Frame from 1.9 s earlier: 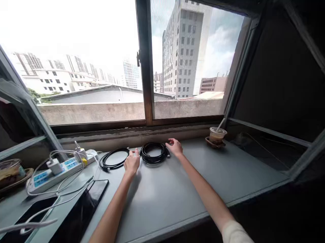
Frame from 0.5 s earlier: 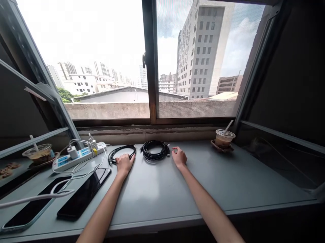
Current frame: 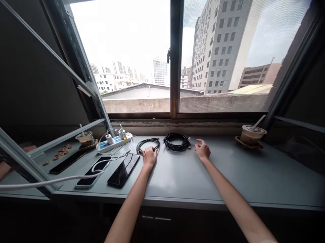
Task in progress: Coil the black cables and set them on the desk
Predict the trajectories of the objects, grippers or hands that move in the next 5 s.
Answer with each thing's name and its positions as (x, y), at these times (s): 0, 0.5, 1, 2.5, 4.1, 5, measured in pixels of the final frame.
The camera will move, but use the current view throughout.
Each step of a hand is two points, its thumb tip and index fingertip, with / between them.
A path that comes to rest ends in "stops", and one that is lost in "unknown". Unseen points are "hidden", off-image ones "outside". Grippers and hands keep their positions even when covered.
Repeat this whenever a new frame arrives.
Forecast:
short black HDMI cable: (148, 146) (142, 142) (143, 142) (153, 119) (159, 107) (161, 128)
left hand: (157, 149)/(155, 150) (149, 143)/(150, 144) (151, 144)/(151, 146) (163, 108)/(165, 107) (115, 98)/(133, 127) (165, 109)/(166, 130)
right hand: (196, 143)/(198, 142) (199, 145)/(200, 147) (200, 144)/(199, 141) (162, 123)/(162, 125) (188, 99)/(184, 101) (161, 118)/(162, 110)

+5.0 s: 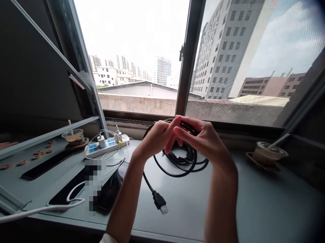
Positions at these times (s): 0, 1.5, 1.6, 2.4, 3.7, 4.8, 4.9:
short black HDMI cable: (175, 148) (180, 130) (171, 132) (186, 125) (191, 116) (180, 118) (180, 118)
left hand: (182, 119)/(179, 149) (173, 115)/(169, 124) (166, 117)/(161, 127) (175, 115)/(171, 126) (188, 132)/(189, 151) (171, 112)/(160, 123) (172, 114)/(162, 123)
right hand: (175, 132)/(175, 119) (197, 118)/(192, 109) (182, 121)/(181, 115) (199, 116)/(209, 128) (203, 117)/(214, 145) (191, 110)/(201, 96) (193, 110)/(203, 97)

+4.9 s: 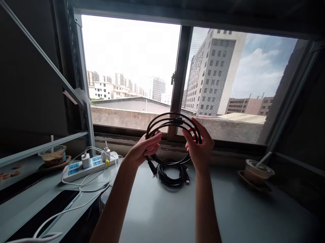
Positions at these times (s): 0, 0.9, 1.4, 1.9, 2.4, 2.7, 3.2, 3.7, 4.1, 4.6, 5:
short black HDMI cable: (172, 138) (176, 142) (173, 145) (164, 152) (163, 156) (176, 156) (190, 152) (173, 168) (175, 166) (173, 169) (173, 169)
left hand: (164, 135)/(154, 143) (159, 125)/(164, 131) (164, 127)/(157, 137) (164, 130)/(156, 141) (162, 134)/(161, 143) (173, 137)/(175, 144) (179, 153)/(176, 160) (162, 162)/(159, 162) (163, 161)/(159, 158) (161, 163)/(159, 159) (158, 164)/(160, 161)
right hand: (184, 131)/(192, 119) (187, 129)/(187, 126) (180, 134)/(182, 139) (187, 129)/(176, 133) (173, 135)/(175, 132) (187, 134)/(189, 134) (201, 130)/(202, 129) (183, 162)/(183, 157) (184, 160)/(185, 156) (181, 164)/(183, 159) (181, 163)/(181, 159)

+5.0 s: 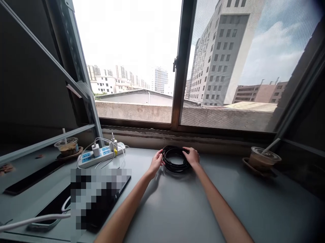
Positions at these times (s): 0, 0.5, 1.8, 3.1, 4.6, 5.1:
left hand: (162, 153)/(164, 150) (168, 161)/(169, 157) (158, 164)/(161, 168) (163, 169)/(163, 176) (171, 169)/(171, 176) (164, 171)/(164, 178)
right hand: (184, 152)/(184, 148) (200, 154)/(202, 153) (195, 167)/(198, 168) (195, 168)/(197, 169) (193, 170)/(195, 172) (188, 180)/(188, 185)

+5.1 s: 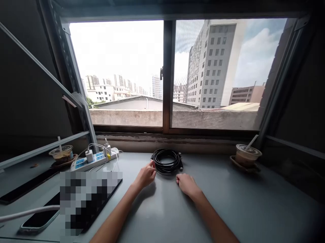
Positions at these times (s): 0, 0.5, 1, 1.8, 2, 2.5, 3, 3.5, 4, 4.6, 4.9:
left hand: (154, 171)/(153, 179) (150, 203)/(155, 207) (146, 211)/(153, 218) (156, 204)/(160, 200) (163, 168)/(160, 158) (158, 161)/(154, 154) (156, 169)/(157, 174) (158, 172)/(158, 177) (161, 176)/(158, 179) (149, 170)/(153, 172) (152, 166)/(156, 164)
right hand: (177, 180)/(177, 184) (173, 178)/(171, 182) (173, 171)/(176, 174) (176, 162)/(176, 156) (176, 162)/(177, 156) (176, 159)/(178, 154) (184, 168)/(186, 164) (182, 170)/(186, 165) (184, 168)/(186, 164) stops

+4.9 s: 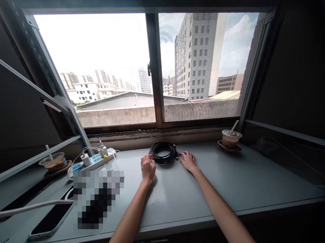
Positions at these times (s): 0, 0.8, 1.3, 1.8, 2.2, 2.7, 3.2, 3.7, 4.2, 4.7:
short black HDMI cable: (163, 151) (161, 152) (144, 157) (131, 156) (130, 156) (122, 152) (120, 146) (132, 159) (123, 144) (101, 127)
long black cable in a thick coil: (164, 156) (161, 156) (144, 162) (131, 159) stops
left hand: (151, 161)/(154, 158) (171, 163)/(167, 161) (157, 167)/(151, 165) (141, 162)/(138, 160) (141, 161)/(136, 159) (129, 150)/(129, 151) (121, 138)/(123, 138) (146, 166)/(145, 167) (125, 135)/(127, 138) (121, 110)/(127, 120)

